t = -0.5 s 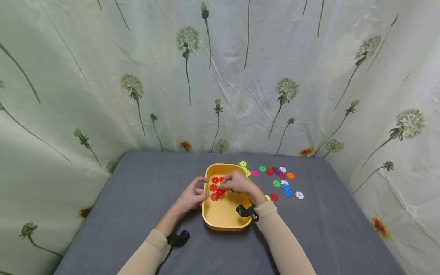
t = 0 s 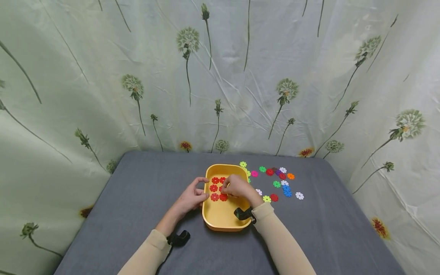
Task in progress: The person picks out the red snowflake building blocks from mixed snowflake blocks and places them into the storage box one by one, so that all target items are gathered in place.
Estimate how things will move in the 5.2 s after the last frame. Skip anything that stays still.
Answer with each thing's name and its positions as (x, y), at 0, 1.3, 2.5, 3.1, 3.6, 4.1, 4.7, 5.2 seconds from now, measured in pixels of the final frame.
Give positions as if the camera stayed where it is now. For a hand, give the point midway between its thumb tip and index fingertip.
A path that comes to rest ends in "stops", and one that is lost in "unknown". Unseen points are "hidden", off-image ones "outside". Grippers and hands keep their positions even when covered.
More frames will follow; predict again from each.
red snowflake block: (274, 198) (274, 198) (274, 198) (274, 198) (277, 201) (270, 190) (245, 183) (227, 186)
right hand: (220, 195) (231, 174) (276, 191) (273, 199) (277, 200) (271, 190) (245, 182) (226, 185)

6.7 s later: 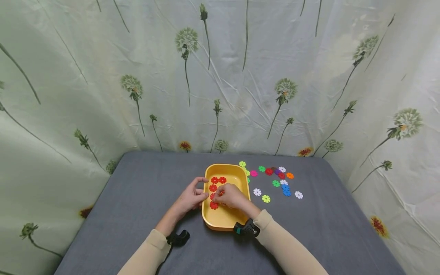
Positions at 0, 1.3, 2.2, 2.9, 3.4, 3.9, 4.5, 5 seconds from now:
red snowflake block: (269, 171) (269, 171) (269, 171) (269, 171) (274, 171) (270, 169) (259, 170) (244, 173)
right hand: (212, 202) (233, 176) (269, 168) (268, 173) (271, 175) (268, 172) (257, 172) (244, 173)

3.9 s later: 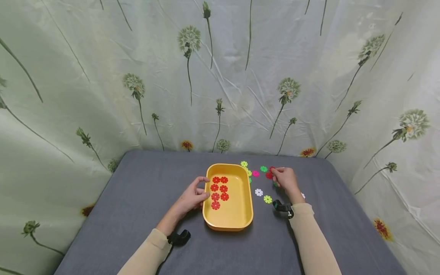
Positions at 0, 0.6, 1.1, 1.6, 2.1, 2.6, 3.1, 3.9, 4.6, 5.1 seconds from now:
red snowflake block: (272, 170) (261, 170) (246, 173) (231, 182) (222, 198) (224, 204) stops
right hand: (270, 172) (259, 173) (246, 173) (230, 184) (219, 200) (223, 206) (222, 205) (233, 184) (268, 170) (268, 176)

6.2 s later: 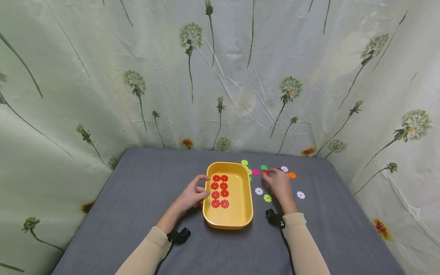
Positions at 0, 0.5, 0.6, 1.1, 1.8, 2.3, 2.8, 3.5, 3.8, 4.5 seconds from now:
red snowflake block: (265, 172) (246, 175) (240, 178) (217, 202) (214, 216) stops
right hand: (263, 174) (243, 178) (237, 182) (215, 204) (212, 219) (210, 219) (218, 200) (262, 174) (279, 171) (283, 176)

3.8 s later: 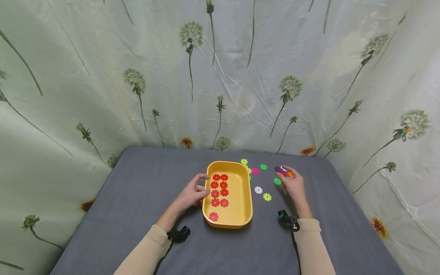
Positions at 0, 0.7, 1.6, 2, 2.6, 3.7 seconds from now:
red snowflake block: (284, 173) (283, 174) (282, 174) (273, 173) (243, 180) hidden
right hand: (278, 171) (282, 175) (281, 176) (272, 176) (242, 185) unknown

